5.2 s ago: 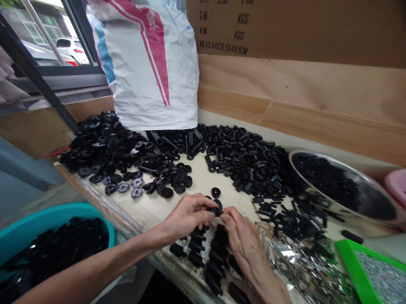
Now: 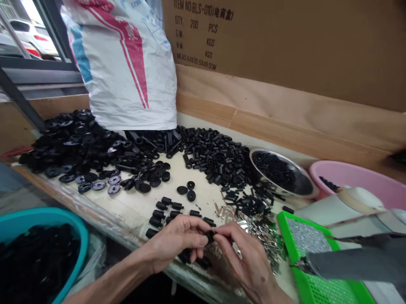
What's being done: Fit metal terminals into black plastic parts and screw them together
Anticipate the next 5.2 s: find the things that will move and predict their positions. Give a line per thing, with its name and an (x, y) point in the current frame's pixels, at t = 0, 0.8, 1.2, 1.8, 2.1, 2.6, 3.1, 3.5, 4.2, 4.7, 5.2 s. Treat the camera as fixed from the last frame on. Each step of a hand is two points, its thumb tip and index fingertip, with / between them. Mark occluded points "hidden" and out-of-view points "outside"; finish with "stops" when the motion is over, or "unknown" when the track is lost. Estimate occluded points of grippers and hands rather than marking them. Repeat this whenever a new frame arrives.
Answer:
black plastic cylinder with stem: (210, 236) (229, 271) (223, 266) (214, 253) (213, 250) (215, 250) (212, 247) (214, 231) (206, 207) stops
round black plastic disc: (191, 185) (191, 185) (191, 185) (191, 185) (191, 185) (191, 185) (191, 185) (191, 185) (191, 185) (192, 181) (194, 177)
left hand: (210, 241)/(214, 236) (230, 281)/(236, 269) (224, 271)/(234, 267) (216, 259)/(223, 254) (210, 252)/(222, 252) (209, 251)/(222, 253) (209, 247)/(224, 250) (214, 234)/(223, 233) (209, 213)/(211, 212) (201, 188)/(205, 191) (201, 177)/(200, 175)
right hand: (219, 237)/(214, 237) (240, 275)/(238, 286) (235, 271)/(234, 282) (225, 255)/(225, 268) (223, 250)/(224, 264) (221, 246)/(226, 265) (221, 243)/(224, 261) (222, 227)/(224, 244) (238, 215)/(233, 220) (229, 200)/(226, 201) (238, 217)/(234, 217)

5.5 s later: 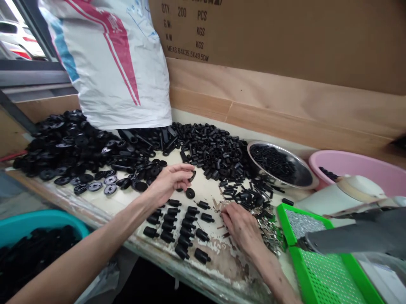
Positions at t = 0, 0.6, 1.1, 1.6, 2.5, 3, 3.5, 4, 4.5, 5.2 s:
black plastic cylinder with stem: (202, 256) (202, 256) (202, 256) (202, 256) hidden hidden hidden hidden (205, 257) (215, 244)
round black plastic disc: (192, 176) (221, 227) (227, 231) (228, 237) (228, 242) (224, 243) (226, 249) (223, 255) (236, 245) (242, 263)
flat silver metal terminal: hidden (238, 231) (241, 232) (234, 234) (233, 239) (232, 244) (232, 249) (229, 255) (242, 247) hidden
left hand: (193, 175)/(195, 170) (216, 223)/(224, 214) (224, 228)/(229, 218) (228, 233)/(234, 228) (227, 233)/(237, 241) (226, 243)/(234, 241) (230, 247)/(232, 240) (225, 253)/(227, 245) (216, 237)/(221, 229) (221, 262)/(222, 250)
right hand: (223, 213)/(223, 217) (251, 233)/(246, 237) (252, 234)/(249, 232) (237, 239)/(236, 230) (239, 245)/(233, 242) (235, 247)/(228, 243) (235, 253)/(231, 250) (230, 260)/(228, 257) (242, 254)/(243, 252) (249, 268)/(248, 266)

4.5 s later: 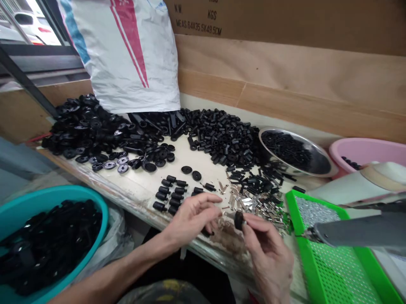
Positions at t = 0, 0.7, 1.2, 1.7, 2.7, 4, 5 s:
black plastic cylinder with stem: (209, 231) (219, 221) (219, 220) (221, 222) (222, 232) (232, 234) (229, 236)
round black plastic disc: (239, 220) (243, 236) (238, 229) (238, 214) (232, 222) (245, 225) (242, 229)
left hand: (220, 210)/(225, 206) (223, 232)/(225, 223) (227, 231)/(224, 216) (228, 231)/(225, 216) (224, 226)/(234, 230) (239, 226)/(246, 234) (236, 232)/(242, 233)
right hand: (244, 228)/(245, 227) (250, 240)/(249, 239) (244, 231)/(245, 229) (243, 213)/(243, 214) (236, 219)/(239, 222) (251, 228)/(247, 215) (244, 238)/(243, 215)

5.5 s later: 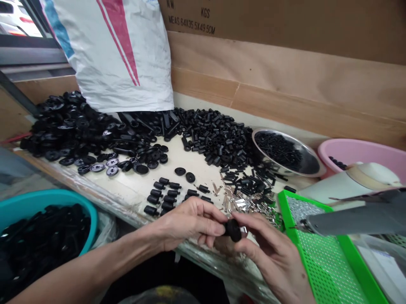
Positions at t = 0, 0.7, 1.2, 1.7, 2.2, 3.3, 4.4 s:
black plastic cylinder with stem: (226, 228) (226, 241) (226, 243) (225, 245) (222, 224) (217, 220) (226, 222)
round black plastic disc: (235, 231) (237, 237) (239, 238) (239, 245) (232, 225) (227, 222) (234, 222)
flat silver metal terminal: (244, 231) (245, 235) (247, 238) (244, 232) (241, 227) (234, 225) (241, 223)
left hand: (227, 231)/(231, 226) (231, 236)/(229, 233) (234, 243)/(232, 241) (233, 235)/(230, 231) (229, 238)/(229, 232) (221, 232)/(226, 223) (228, 227)/(231, 223)
right hand: (235, 239)/(233, 219) (239, 244)/(232, 225) (241, 248)/(234, 228) (242, 250)/(232, 228) (231, 232)/(229, 215) (225, 228)/(227, 213) (234, 227)/(232, 212)

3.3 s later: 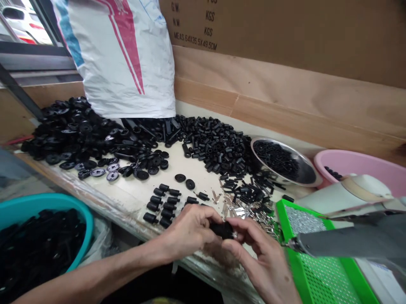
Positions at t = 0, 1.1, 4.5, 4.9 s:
black plastic cylinder with stem: (218, 229) (226, 231) (219, 192) (229, 194)
round black plastic disc: (228, 231) (234, 231) (226, 192) (239, 195)
long black plastic housing: hidden hidden (173, 119) (215, 202)
left hand: (222, 241)/(226, 232) (229, 236)/(232, 232) (180, 121)/(180, 118) (218, 179)/(223, 180)
right hand: (226, 237)/(227, 221) (234, 236)/(232, 220) (229, 191)/(229, 190) (243, 200)/(243, 195)

